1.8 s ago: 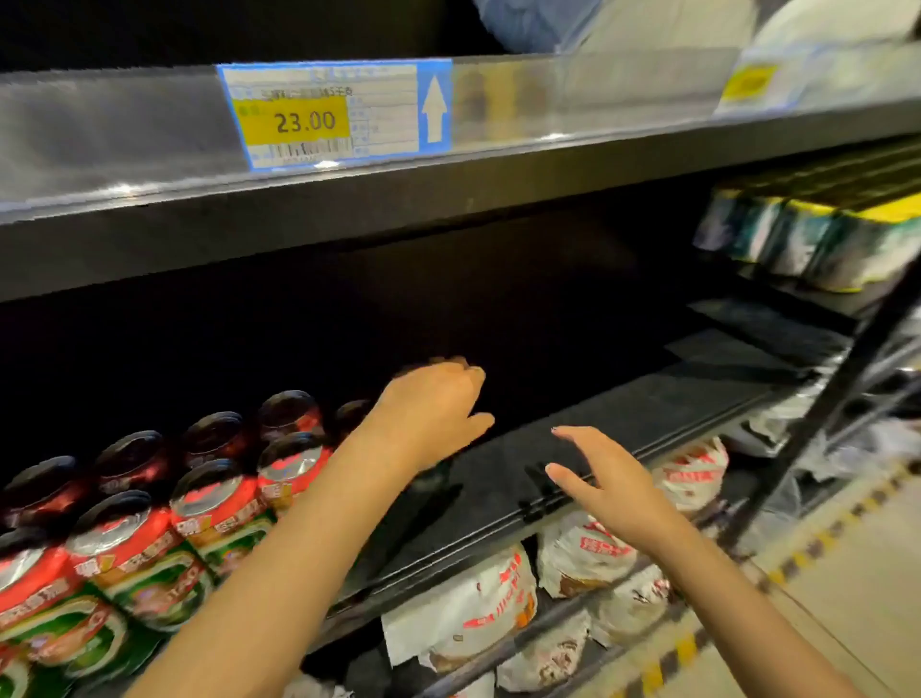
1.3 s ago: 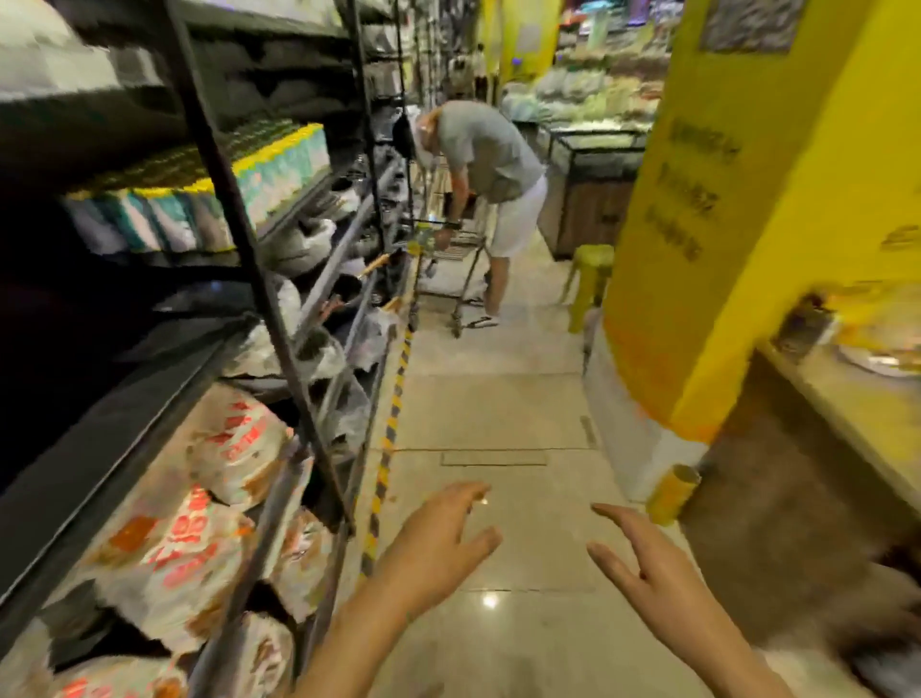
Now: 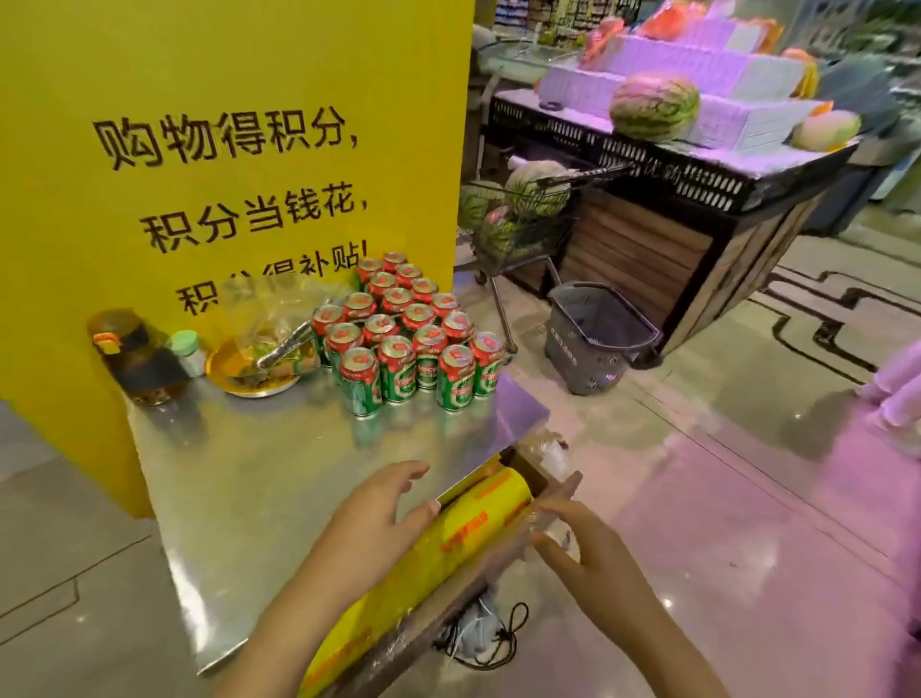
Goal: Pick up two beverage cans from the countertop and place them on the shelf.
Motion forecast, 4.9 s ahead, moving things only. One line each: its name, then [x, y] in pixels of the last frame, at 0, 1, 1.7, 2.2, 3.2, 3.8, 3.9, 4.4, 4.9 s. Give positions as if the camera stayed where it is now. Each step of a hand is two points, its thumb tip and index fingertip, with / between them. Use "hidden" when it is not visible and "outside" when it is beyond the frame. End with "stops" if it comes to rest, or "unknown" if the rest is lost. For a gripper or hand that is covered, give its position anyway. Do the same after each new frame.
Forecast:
small red and green beer can: [456, 379] [467, 349] [464, 379] [380, 588] hidden hidden hidden hidden hidden
small red and green beer can: [486, 364] [495, 329] [506, 345] [396, 477] hidden hidden hidden hidden hidden
left hand: [433, 500]/[429, 459] [484, 368]/[446, 340] [474, 387]/[438, 377] [378, 579]/[289, 591] unknown
right hand: [531, 534]/[527, 501] [485, 365]/[472, 338] [493, 376]/[479, 356] [383, 499]/[346, 468] unknown

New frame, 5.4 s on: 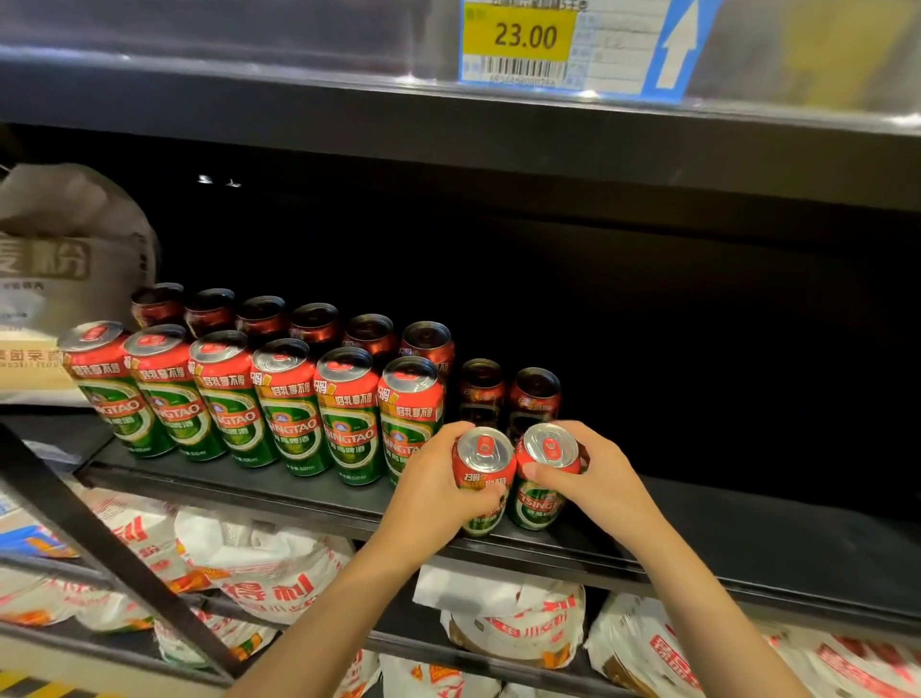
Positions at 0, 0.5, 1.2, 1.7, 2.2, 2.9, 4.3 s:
small red and green beer can: [484, 479] [484, 468] [478, 470] [471, 463] [473, 455] [462, 461] [462, 461]
small red and green beer can: [544, 475] [545, 473] [542, 473] [534, 464] [533, 463] [523, 472] [523, 472]
left hand: [502, 492]/[489, 431] [503, 472]/[469, 404] [498, 507]/[449, 463] [485, 501]/[441, 467] [485, 492]/[443, 466] [447, 532]/[434, 488] unknown
right hand: [522, 467]/[534, 427] [521, 490]/[549, 431] [523, 512]/[549, 460] [515, 501]/[546, 452] [516, 502]/[547, 452] [533, 519]/[575, 467] unknown

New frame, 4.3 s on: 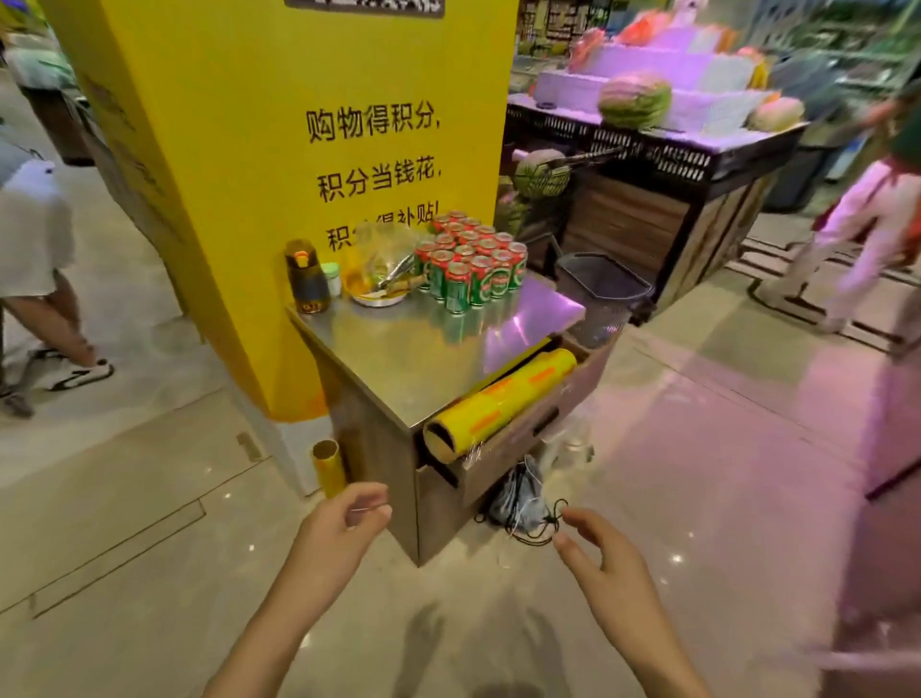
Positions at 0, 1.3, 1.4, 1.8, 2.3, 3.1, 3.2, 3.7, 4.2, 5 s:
small red and green beer can: [456, 288] [456, 288] [456, 288] [457, 286] [473, 289] [591, 405] [607, 450] outside hidden hidden
small red and green beer can: [515, 266] [515, 266] [515, 266] [516, 264] [538, 259] [528, 310] [516, 343] [312, 615] hidden hidden
left hand: [391, 504]/[395, 486] [483, 297]/[460, 298] [479, 294]/[448, 296] [476, 282]/[452, 272] [494, 283]/[465, 277] [600, 352]/[573, 414] [608, 393]/[595, 462] outside unknown
right hand: [553, 536]/[551, 509] [532, 275]/[532, 265] [523, 274]/[523, 261] [515, 275]/[510, 259] [537, 271]/[535, 250] [567, 315]/[509, 316] [561, 346]/[495, 352] [387, 629]/[266, 636] unknown

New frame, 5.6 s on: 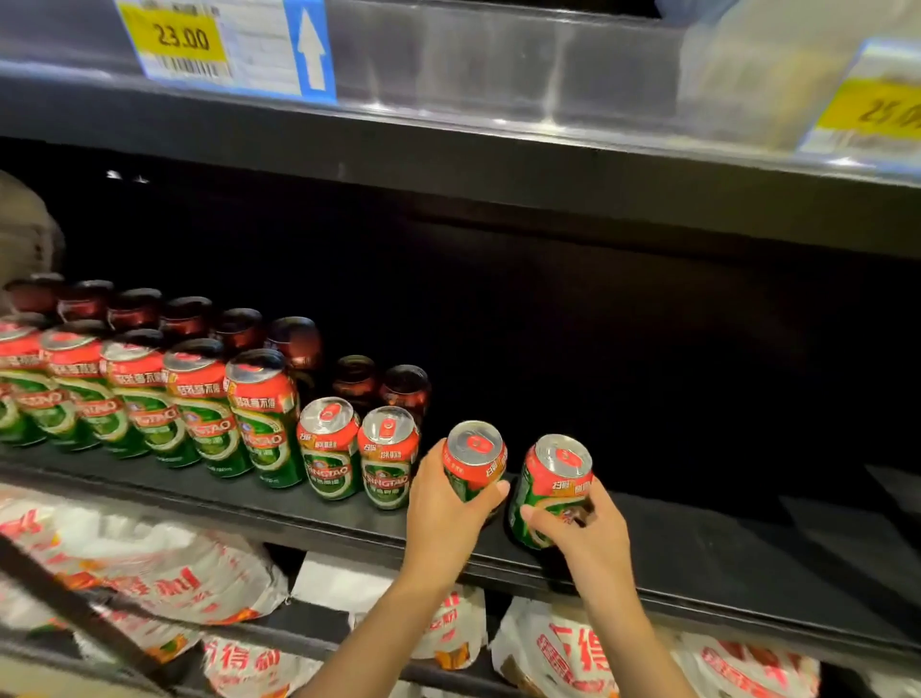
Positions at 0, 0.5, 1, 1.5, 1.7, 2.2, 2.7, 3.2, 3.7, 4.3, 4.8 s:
small red and green beer can: [473, 466] [476, 425] [477, 430] [473, 432] [474, 430] [472, 427] [468, 427] [458, 424] [458, 425] [458, 425] hidden
small red and green beer can: [550, 491] [539, 445] [532, 437] [529, 439] [530, 438] [526, 436] [522, 434] [511, 431] [511, 434] [511, 434] hidden
left hand: [509, 486]/[478, 442] [503, 444]/[470, 423] [497, 448]/[464, 447] [481, 463]/[439, 439] [483, 459]/[446, 444] [481, 443]/[445, 440] [477, 467]/[436, 436] [468, 480]/[432, 439] [481, 489]/[438, 446] outside unknown
right hand: [520, 514]/[550, 468] [512, 467]/[533, 441] [503, 469]/[531, 427] [505, 474]/[532, 436] [505, 475]/[533, 436] [504, 472]/[531, 434] [498, 471]/[530, 434] [489, 468]/[520, 436] [498, 473]/[527, 439] outside unknown

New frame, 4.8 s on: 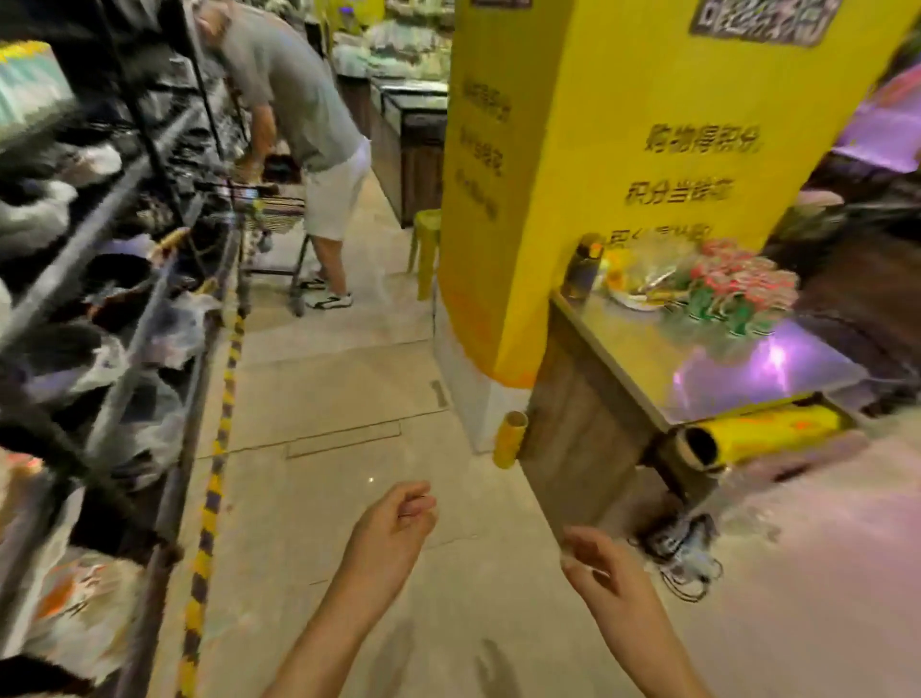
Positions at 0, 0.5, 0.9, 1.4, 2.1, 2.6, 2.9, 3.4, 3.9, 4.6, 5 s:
small red and green beer can: [748, 312] [748, 312] [748, 312] [748, 312] [747, 306] [735, 312] [743, 318] [741, 319] [757, 321] [884, 636] outside
small red and green beer can: [774, 307] [774, 307] [774, 307] [774, 307] [776, 302] [775, 303] [784, 306] [785, 306] [799, 295] [812, 450] [648, 532]
left hand: [432, 514]/[437, 489] [743, 478]/[734, 465] [772, 391]/[774, 387] [855, 339]/[857, 334] [785, 306]/[765, 290] [772, 306]/[742, 294] [776, 313]/[756, 296] [776, 314]/[752, 297] [807, 303]/[767, 294] outside [751, 696]/outside
right hand: [556, 562]/[554, 539] [883, 568]/[877, 548] [901, 426]/[895, 412] [916, 376]/[909, 369] [779, 314]/[776, 296] [770, 311]/[769, 298] [778, 314]/[778, 302] [782, 317]/[775, 300] [801, 300]/[782, 281] [861, 449]/[771, 438] [705, 532]/[589, 517]

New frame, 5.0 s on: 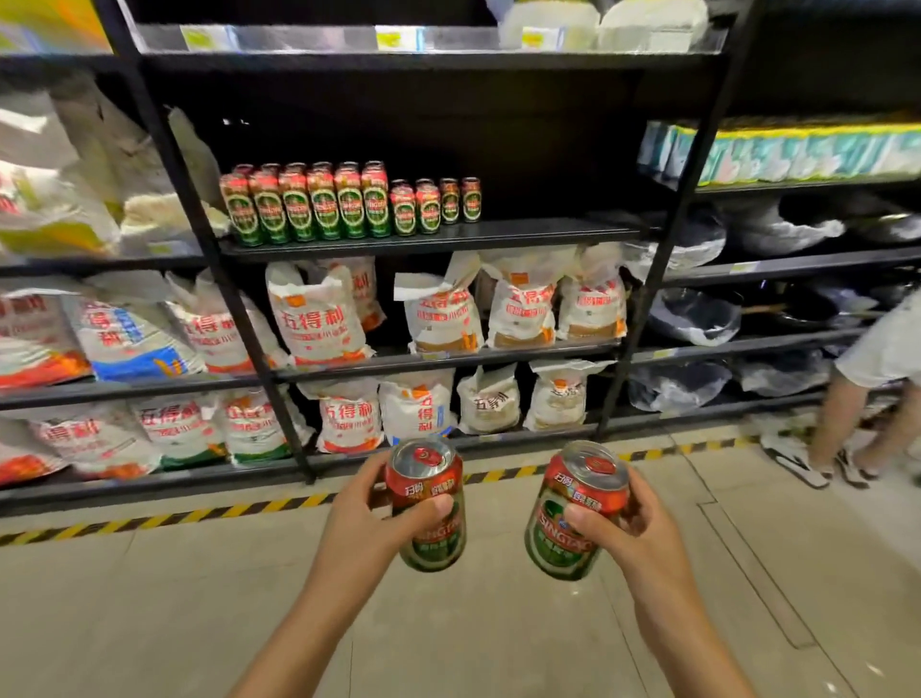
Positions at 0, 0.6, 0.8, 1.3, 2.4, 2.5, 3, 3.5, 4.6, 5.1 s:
small red and green beer can: [427, 504] [474, 263] [460, 240] [459, 196] [460, 193] [461, 193] [461, 195] [456, 196] [454, 196] [451, 173]
small red and green beer can: [576, 509] [541, 263] [520, 237] [495, 194] [480, 190] [480, 190] [480, 189] [477, 191] [475, 184] [469, 176]
left hand: [458, 498]/[413, 449] [479, 275]/[456, 261] [462, 252]/[446, 236] [468, 204]/[452, 195] [472, 200]/[448, 193] [472, 200]/[448, 192] [471, 192]/[450, 192] [461, 197]/[451, 194] [463, 194]/[449, 188] [467, 194]/[469, 178]
right hand: [573, 530]/[583, 461] [528, 275]/[540, 255] [509, 247]/[521, 231] [490, 211]/[497, 195] [474, 205]/[478, 191] [474, 205]/[478, 190] [473, 199]/[478, 188] [472, 198]/[479, 185] [471, 198]/[477, 187] [504, 218]/[513, 210]

